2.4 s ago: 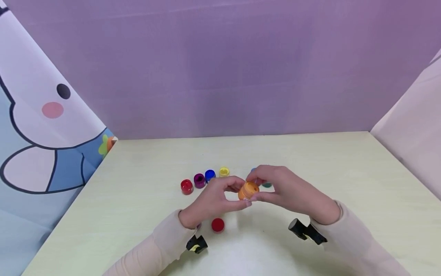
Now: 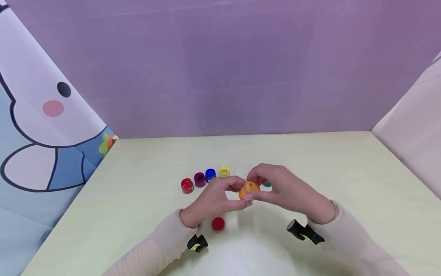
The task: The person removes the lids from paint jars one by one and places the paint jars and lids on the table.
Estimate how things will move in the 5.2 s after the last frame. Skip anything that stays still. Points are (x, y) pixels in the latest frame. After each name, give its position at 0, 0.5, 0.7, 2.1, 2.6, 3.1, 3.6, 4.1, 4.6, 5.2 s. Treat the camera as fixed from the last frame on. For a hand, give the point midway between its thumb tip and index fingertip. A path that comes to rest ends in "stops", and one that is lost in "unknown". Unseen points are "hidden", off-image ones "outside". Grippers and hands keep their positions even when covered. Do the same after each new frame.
orange jar lid: (252, 187) (254, 190) (254, 191) (254, 192) (254, 189) (255, 189) (259, 182) (271, 182) (274, 198) (269, 217)
right hand: (247, 194) (248, 196) (247, 195) (250, 195) (250, 193) (252, 193) (256, 183) (269, 183) (270, 200) (264, 221)

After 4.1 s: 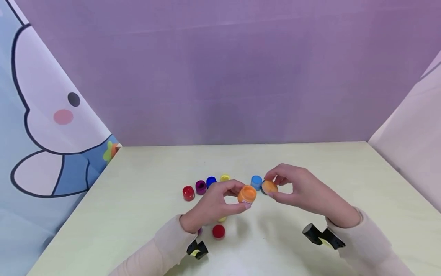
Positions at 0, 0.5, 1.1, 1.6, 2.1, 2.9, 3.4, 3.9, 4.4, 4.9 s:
orange paint jar: (247, 195) (247, 195) (247, 194) (248, 196) (247, 195) (248, 196) (253, 194) (276, 192) (284, 188) (283, 188)
orange jar lid: (269, 188) (272, 204) (268, 223) (267, 228) stops
left hand: (249, 199) (249, 198) (249, 197) (250, 199) (249, 197) (249, 199) (249, 198) (247, 198) (245, 203) (242, 207)
right hand: (267, 189) (269, 207) (264, 227) (262, 233) (261, 190) (244, 198) (250, 195) (270, 192) (279, 190) (279, 189)

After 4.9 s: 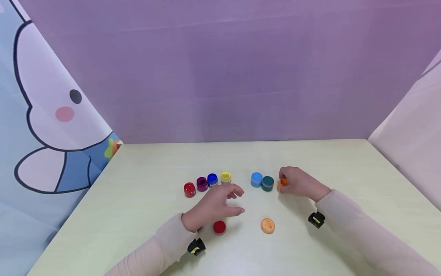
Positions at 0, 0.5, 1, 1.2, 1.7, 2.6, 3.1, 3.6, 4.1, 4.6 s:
dark green paint jar: (267, 183) (267, 183) (267, 183) (267, 183) (268, 181) (254, 189) (250, 190) stops
left hand: (243, 203) (241, 203) (240, 204) (241, 204) (240, 203) (246, 192) (248, 194) (250, 197) stops
right hand: (279, 186) (276, 186) (267, 182) (265, 182) (264, 181) (253, 189) (249, 190) (250, 192) (249, 195) (249, 196)

